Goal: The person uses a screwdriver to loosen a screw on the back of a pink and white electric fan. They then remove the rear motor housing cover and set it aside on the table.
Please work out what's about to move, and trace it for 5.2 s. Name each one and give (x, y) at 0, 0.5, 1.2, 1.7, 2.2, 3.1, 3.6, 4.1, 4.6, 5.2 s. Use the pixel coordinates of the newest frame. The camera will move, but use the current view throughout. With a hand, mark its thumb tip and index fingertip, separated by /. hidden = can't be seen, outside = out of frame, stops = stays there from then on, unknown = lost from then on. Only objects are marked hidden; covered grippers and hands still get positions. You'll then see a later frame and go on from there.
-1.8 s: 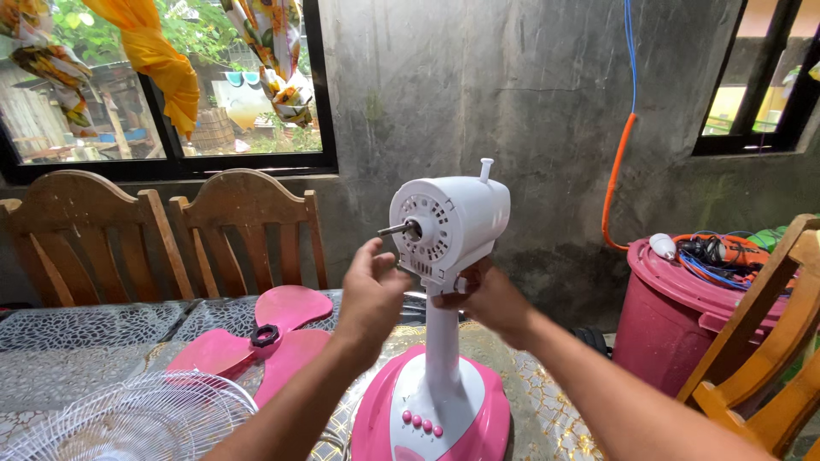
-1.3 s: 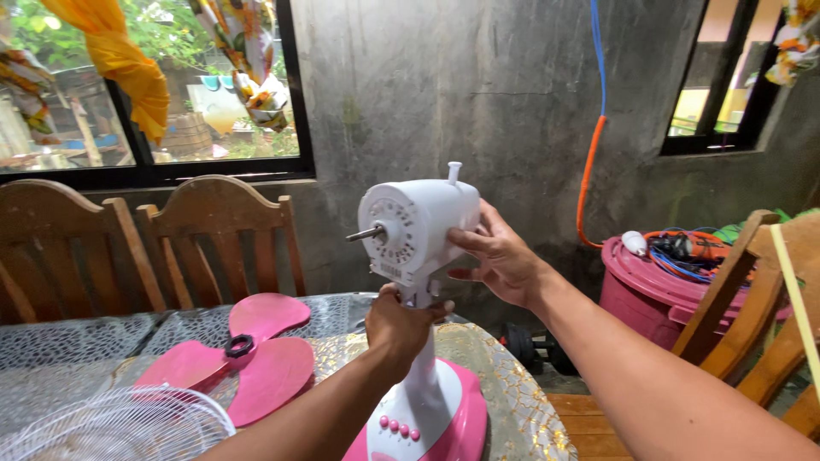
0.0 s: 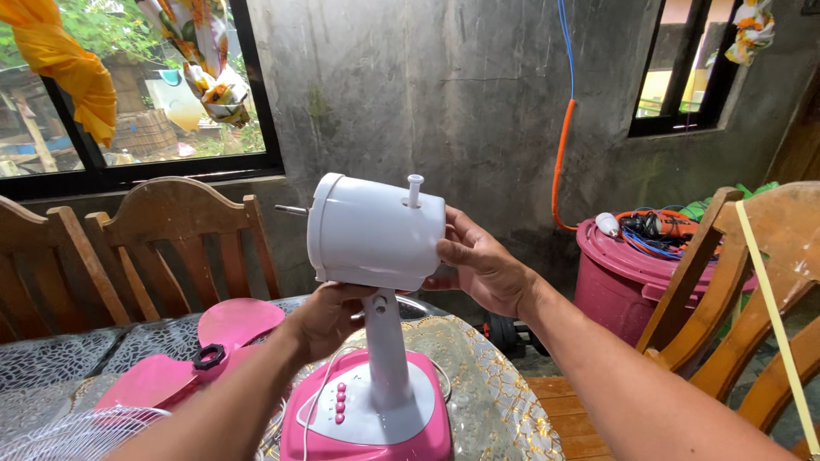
pink and white electric fan: (383, 318) (379, 321) (363, 323) (360, 321) (364, 325) (365, 321) (356, 315) (336, 330) (323, 331) (328, 333)
left hand: (377, 288)/(387, 275) (403, 297)/(374, 299) (368, 306)/(368, 299) (350, 317)/(360, 302) (354, 320)/(360, 304) (360, 275)/(310, 263) (297, 258)/(293, 248) (227, 258)/(270, 235) (224, 230)/(283, 222) (249, 219)/(310, 219)
right hand: (439, 247)/(423, 205) (402, 267)/(424, 204) (350, 223)/(382, 229) (390, 204)/(379, 221) (398, 210)/(398, 227) (417, 209)/(407, 233) (345, 334)/(351, 315) (315, 352)/(339, 322) (340, 317)/(368, 256) (329, 308)/(360, 268)

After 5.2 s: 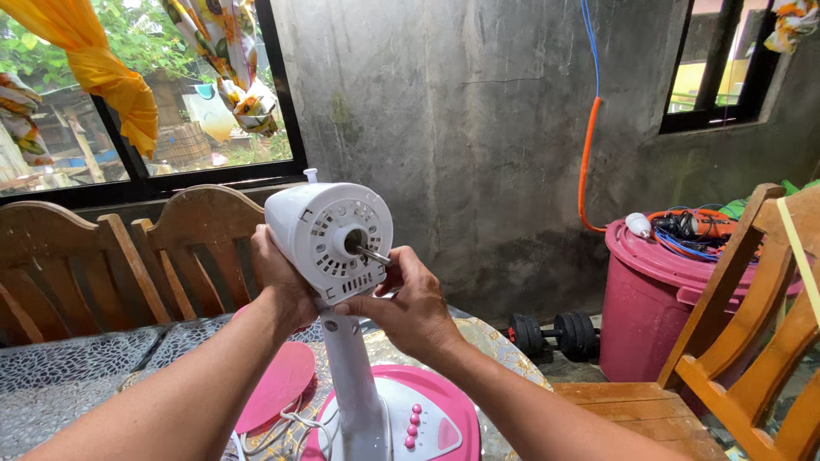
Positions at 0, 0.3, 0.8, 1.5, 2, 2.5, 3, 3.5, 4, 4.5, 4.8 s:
left hand: (267, 223)/(325, 223) (267, 230)/(321, 221) (263, 191)/(331, 207) (275, 180)/(322, 207) (308, 184)/(340, 227) (329, 191)/(355, 226) (331, 191)/(362, 225) (333, 190)/(365, 225) (323, 188)/(362, 225) (317, 189)/(360, 222) (318, 188)/(364, 233)
right hand: (341, 308)/(372, 269) (359, 286)/(373, 262) (384, 249)/(382, 254) (380, 229)/(382, 239) (307, 270)/(354, 195) (321, 263)/(354, 200) (323, 261)/(355, 193) (314, 223)/(365, 202) (303, 178)/(350, 210) (310, 179)/(353, 211) (334, 155)/(352, 198)

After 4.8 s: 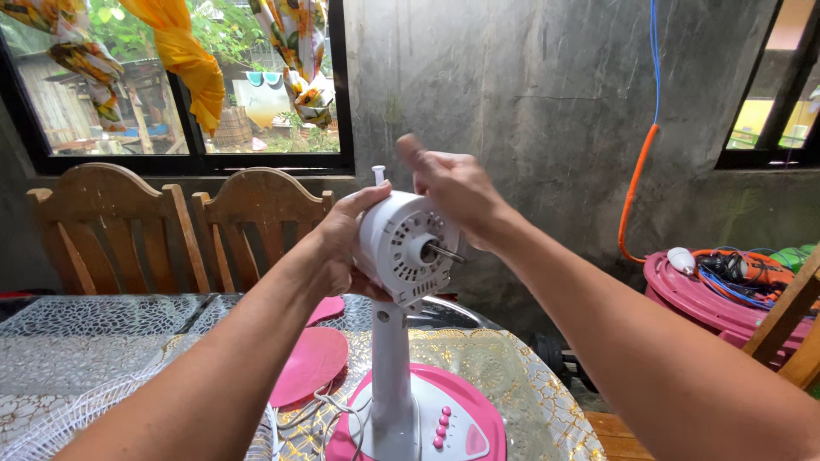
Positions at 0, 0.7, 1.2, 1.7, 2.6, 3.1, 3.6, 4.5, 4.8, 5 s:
pink and white electric fan: (389, 323) (385, 307) (376, 302) (378, 304) (380, 320) (378, 314) (383, 304) (405, 312) stops
left hand: (383, 181)/(417, 229) (366, 167)/(405, 211) (355, 164)/(371, 214) (352, 160)/(382, 213) (334, 242)/(331, 242) (324, 235)/(334, 242) (335, 211)/(358, 212) (335, 197)/(355, 208) (340, 198)/(357, 205) (344, 190)/(359, 197)
right hand: (403, 152)/(412, 195) (438, 203)/(433, 209) (421, 215)/(411, 234) (422, 231)/(415, 244) (409, 258)/(409, 266) (379, 294)/(377, 277) (371, 270)/(369, 273) (376, 256)/(384, 262) (377, 259)/(382, 267) (371, 277)/(383, 268)

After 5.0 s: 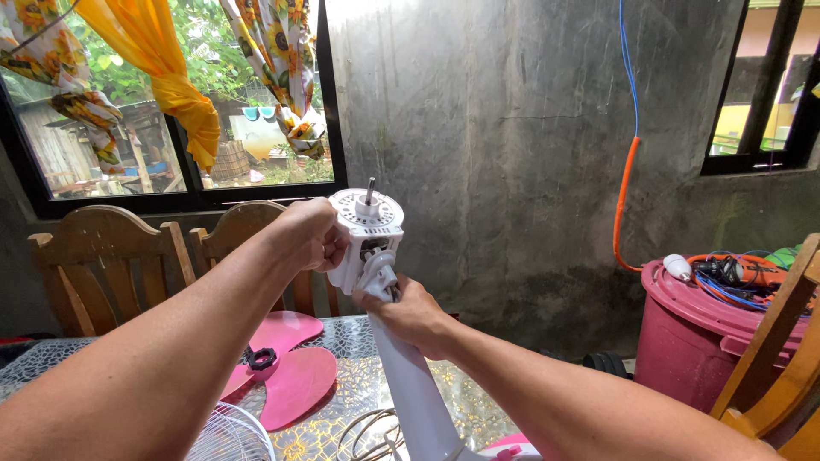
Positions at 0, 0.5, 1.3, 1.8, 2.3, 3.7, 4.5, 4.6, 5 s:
left hand: (333, 215)/(348, 220) (353, 194)/(357, 204) (343, 216)/(349, 228) (333, 245)/(334, 248) (368, 274)/(346, 254) (366, 214)/(376, 225) (387, 239)/(379, 212) (386, 243)/(380, 215) (390, 253)/(370, 223)
right hand: (359, 295)/(372, 287) (365, 297)/(383, 286) (360, 308)/(385, 273) (360, 324)/(381, 286) (396, 349)/(401, 325) (417, 204)/(404, 215) (389, 244)/(395, 217) (391, 250)/(398, 218) (391, 254)/(404, 225)

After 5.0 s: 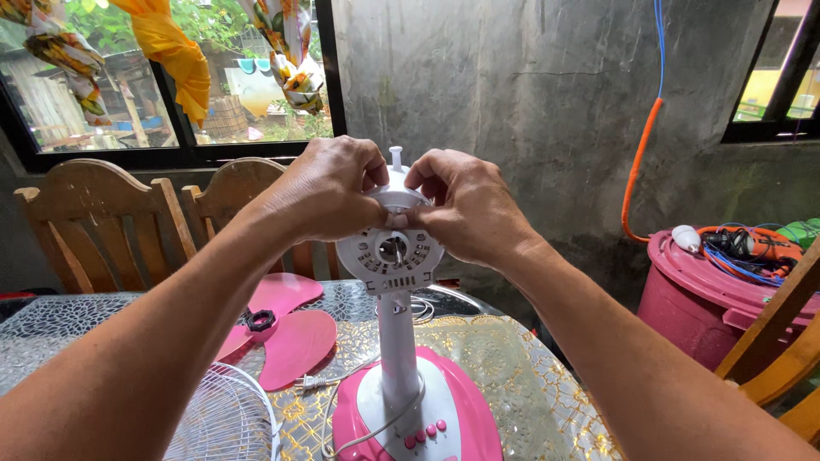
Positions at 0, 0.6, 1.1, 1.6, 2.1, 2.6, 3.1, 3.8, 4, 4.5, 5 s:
left hand: (396, 224)/(372, 189) (392, 231)/(383, 198) (394, 232)/(382, 188) (372, 248)/(350, 215) (386, 259)/(346, 216) (386, 256)/(350, 213) (366, 251)/(345, 215) (403, 216)/(370, 194) (396, 226)/(368, 196) (397, 235)/(362, 204) (414, 230)/(359, 208)
right hand: (396, 225)/(412, 192) (401, 230)/(412, 207) (405, 228)/(416, 205) (419, 242)/(439, 212) (415, 239)/(439, 219) (417, 234)/(443, 215) (413, 239)/(439, 217) (456, 172)/(449, 181) (431, 166)/(432, 170) (418, 160)/(415, 171) (407, 168)/(441, 168)

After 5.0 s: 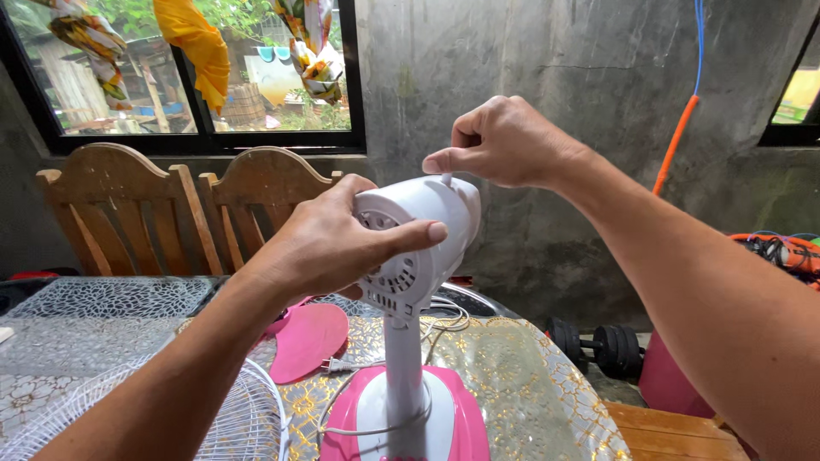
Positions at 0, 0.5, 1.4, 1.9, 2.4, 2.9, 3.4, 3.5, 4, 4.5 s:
left hand: (436, 236)/(377, 209) (433, 242)/(376, 207) (468, 208)/(454, 197) (460, 212)/(442, 202) (465, 214)/(442, 206) (469, 214)/(447, 207) (468, 220)/(448, 208) (463, 222)/(448, 204) (431, 208)/(385, 164) (390, 255)/(365, 191)
right hand: (429, 168)/(465, 169) (446, 167)/(437, 173) (440, 166)/(437, 170) (441, 156)/(444, 158) (436, 156)/(451, 168) (441, 155)/(452, 166) (438, 165)/(454, 170) (445, 167)/(455, 171) (497, 172)/(428, 187) (469, 184)/(437, 186)

